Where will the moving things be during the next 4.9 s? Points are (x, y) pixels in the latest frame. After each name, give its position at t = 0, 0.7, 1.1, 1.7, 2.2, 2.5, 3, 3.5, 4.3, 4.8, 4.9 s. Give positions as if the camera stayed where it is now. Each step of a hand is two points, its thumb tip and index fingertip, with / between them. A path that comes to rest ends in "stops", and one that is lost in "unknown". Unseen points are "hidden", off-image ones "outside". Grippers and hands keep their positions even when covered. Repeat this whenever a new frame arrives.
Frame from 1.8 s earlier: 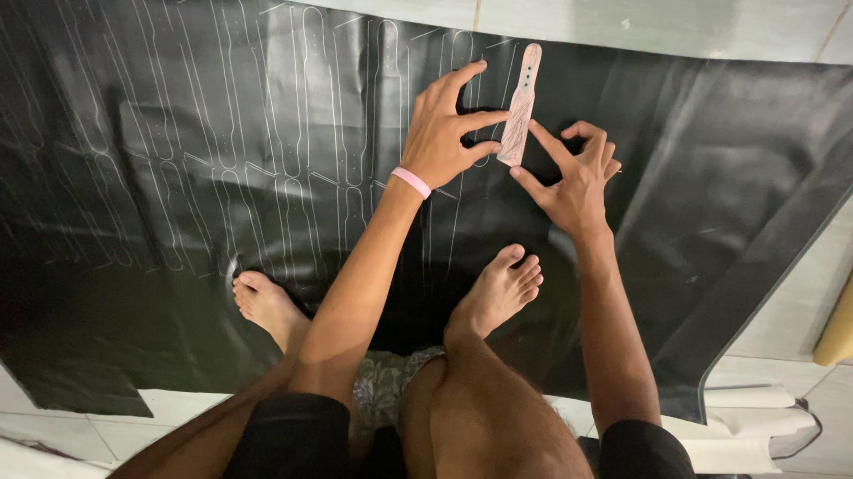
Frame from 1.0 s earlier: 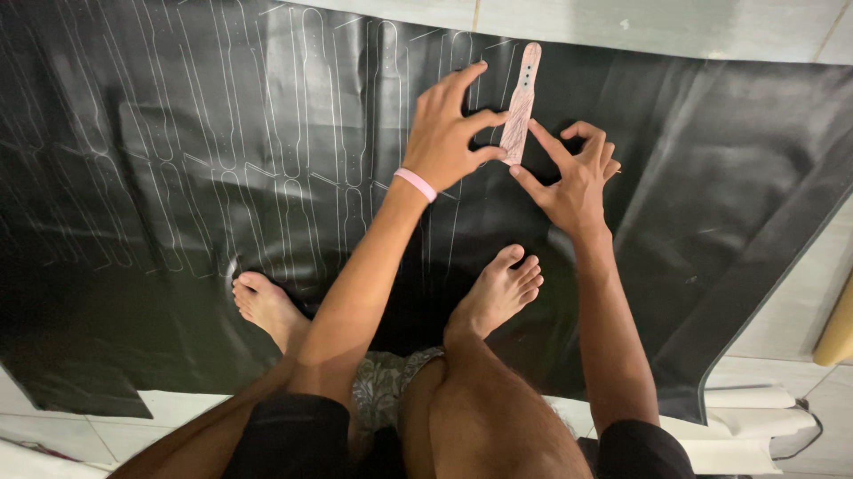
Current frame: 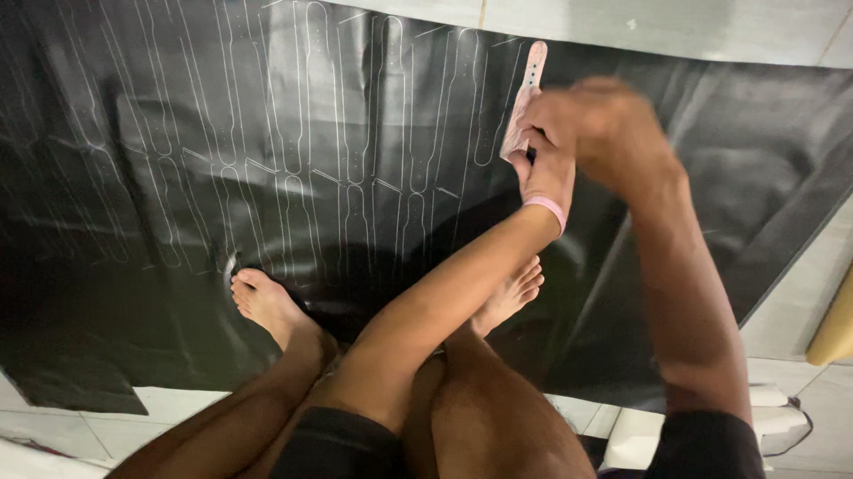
pink strap template with holes: (524, 104) (522, 108) (521, 107) (520, 106) (519, 107) (474, 96) (558, 121) (541, 108) stops
thin silver marking pen: hidden hidden (509, 168) (544, 91) (551, 73) (595, 79) hidden hidden hidden hidden hidden
left hand: (502, 150)/(528, 118) (503, 126)/(512, 103) (501, 142)/(519, 101) (495, 139)/(516, 114) (497, 142)/(531, 120) (493, 128)/(484, 111) (540, 149)/(553, 151) (518, 164)/(528, 113) (520, 165)/(530, 116) (536, 148)/(540, 108) (531, 153)/(549, 113)
right hand: (546, 120)/(540, 121) (575, 120)/(558, 105) (536, 190)/(523, 182) (572, 102)/(560, 96) (574, 80)/(562, 76) (633, 95)/(624, 96) (577, 168)/(595, 141) (525, 176)/(555, 120) (523, 177)/(555, 122) (563, 140)/(595, 98) (634, 102)/(635, 83)

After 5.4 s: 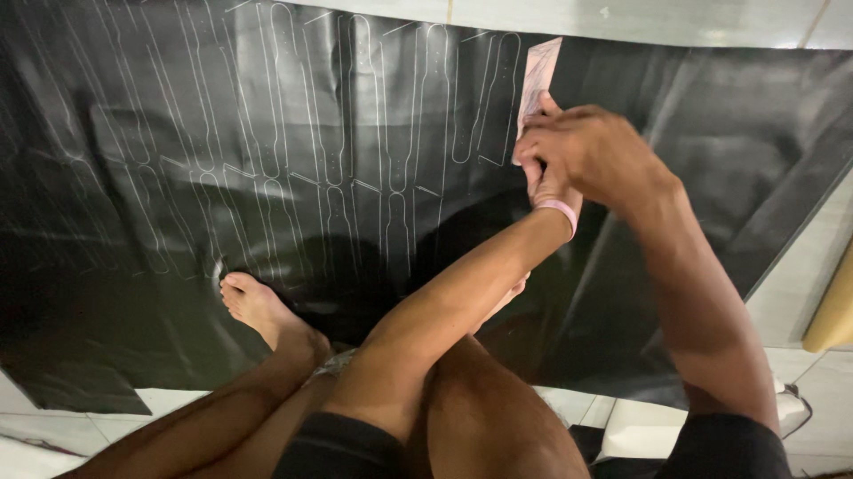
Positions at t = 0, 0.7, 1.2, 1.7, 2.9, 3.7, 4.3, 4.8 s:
pink strap template with holes: (533, 96) (530, 86) (525, 97) (526, 96) (588, 108) (540, 94) stops
thin silver marking pen: hidden (579, 41) (519, 171) (533, 154) hidden hidden hidden hidden
left hand: (516, 146)/(539, 111) (539, 125)/(536, 110) (507, 149)/(528, 95) (509, 151)/(524, 95) (541, 175)/(543, 170) (520, 145)/(527, 107) (516, 147)/(520, 109) (528, 143)/(559, 113)
right hand: (543, 156)/(529, 148) (621, 57)/(599, 55) (544, 196)/(531, 184) (549, 168)/(542, 159) (574, 178)/(605, 139) (534, 164)/(553, 125) (529, 165)/(546, 129) (564, 141)/(555, 124)

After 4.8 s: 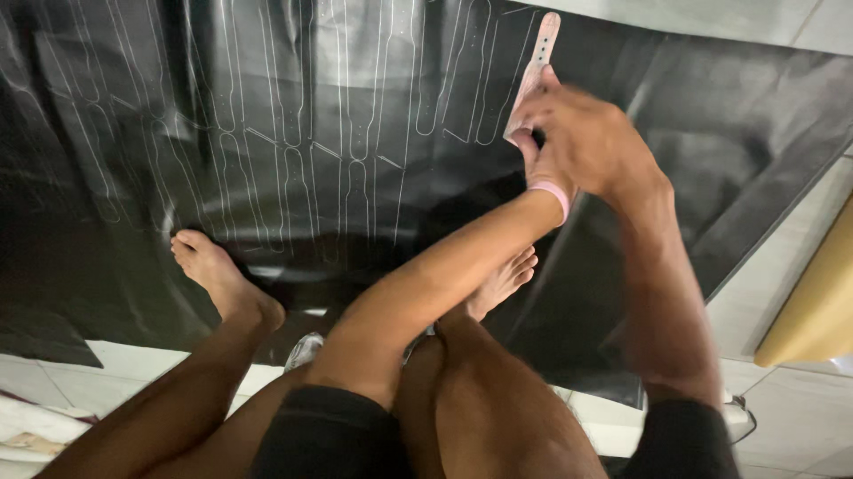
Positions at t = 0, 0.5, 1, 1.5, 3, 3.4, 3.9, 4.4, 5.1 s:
pink strap template with holes: (530, 81) (531, 83) (533, 86) (529, 86) (465, 66) (559, 102) (552, 84) (550, 84) (555, 77)
thin silver marking pen: hidden hidden (568, 50) hidden (662, 96) hidden hidden hidden hidden
left hand: (514, 131)/(549, 103) (508, 133)/(543, 95) (528, 103)/(530, 75) (506, 111)/(520, 94) (465, 95)/(457, 66) (540, 131)/(550, 127) (526, 151)/(542, 84) (520, 151)/(536, 92) (555, 123)/(559, 82)
right hand: (545, 130)/(538, 110) (561, 87)/(554, 77) (604, 81)/(586, 62) (538, 173)/(523, 163) (700, 126)/(679, 113) (562, 170)/(588, 133) (526, 156)/(564, 107) (525, 156)/(562, 107) (626, 104)/(650, 77)

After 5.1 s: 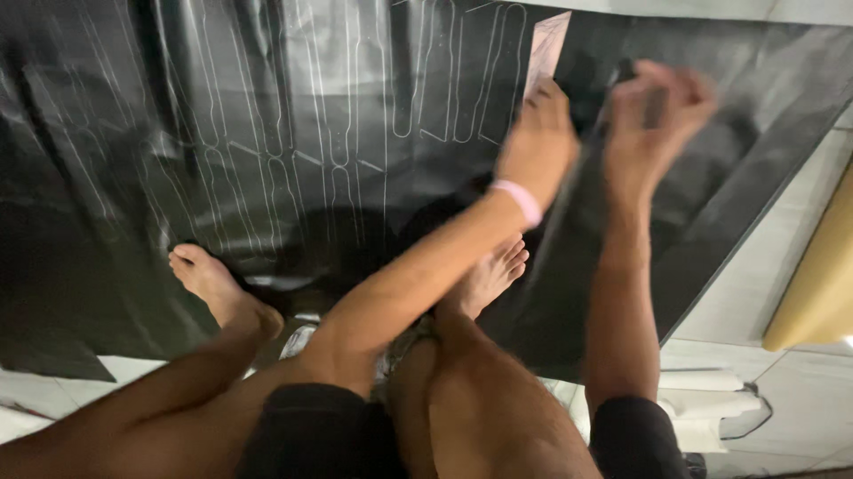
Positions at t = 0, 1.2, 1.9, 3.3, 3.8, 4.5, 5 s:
pink strap template with holes: (541, 69) (541, 69) (536, 79) (573, 99) (558, 93) stops
left hand: (544, 116)/(543, 74) (557, 111)/(550, 94) (512, 137)/(533, 78) (553, 200)/(560, 166) (530, 140)/(543, 86) (531, 139)/(543, 101) (537, 140)/(543, 102)
right hand: (610, 91)/(633, 62) (646, 45)/(609, 26) (547, 171)/(539, 165) (570, 174)/(599, 135) (546, 165)/(572, 115) (541, 157)/(571, 115) (539, 157)/(569, 111)

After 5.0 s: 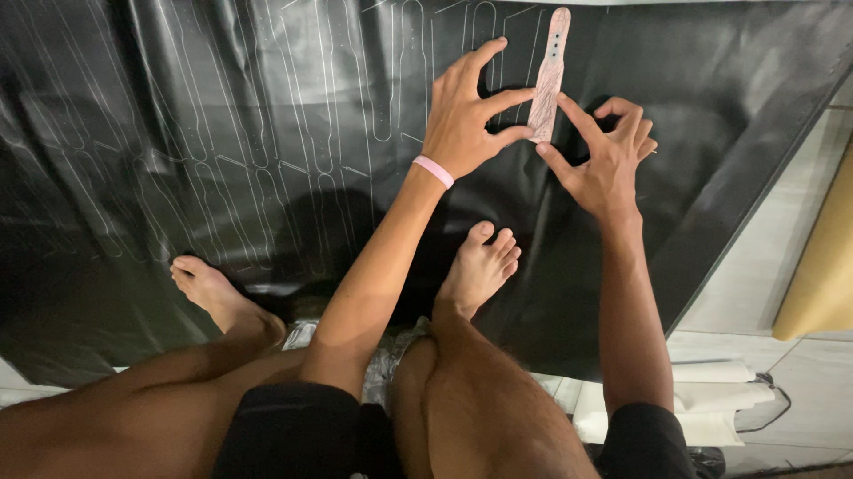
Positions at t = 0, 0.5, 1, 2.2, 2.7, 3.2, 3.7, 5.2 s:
pink strap template with holes: (549, 80) (550, 78) (549, 79) (553, 79) (552, 79) (552, 79) (488, 66) (566, 70)
thin silver marking pen: hidden hidden hidden (563, 155) (575, 59) (579, 40) hidden hidden
left hand: (530, 135)/(533, 96) (535, 126)/(564, 86) (535, 133)/(568, 100) (533, 100)/(549, 76) (528, 118)/(552, 88) (533, 119)/(560, 95) (474, 93)/(465, 56) (544, 134)/(552, 72)
right hand: (534, 152)/(562, 103) (642, 74)/(635, 57) (569, 111)/(559, 109) (594, 170)/(583, 165) (606, 69)/(590, 63) (615, 43)/(602, 42) (716, 116)/(695, 108) (546, 146)/(577, 98)

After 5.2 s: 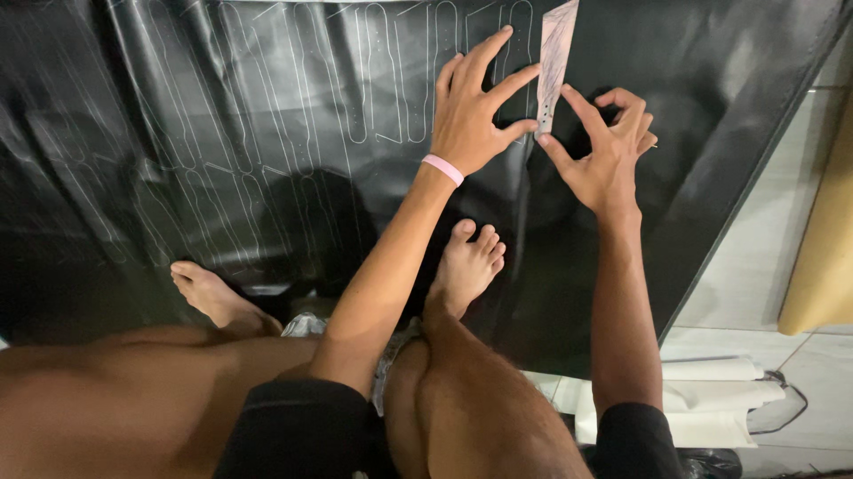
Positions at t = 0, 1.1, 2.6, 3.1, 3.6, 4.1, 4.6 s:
pink strap template with holes: (553, 65) (558, 70) (563, 64) (561, 76) (562, 73) (561, 72) (612, 105)
thin silver marking pen: hidden hidden hidden (560, 154) (567, 128) (572, 107) hidden
left hand: (535, 130)/(538, 68) (538, 120)/(539, 87) (581, 108)/(573, 94) (542, 118)/(560, 65) (542, 125)/(559, 73) (543, 105)/(555, 63) (612, 161)/(625, 139)
right hand: (538, 143)/(567, 93) (560, 136)/(594, 85) (683, 26)/(653, 20) (591, 176)/(571, 163) (599, 146)/(585, 145) (603, 124)/(585, 120) (649, 312)/(659, 304)

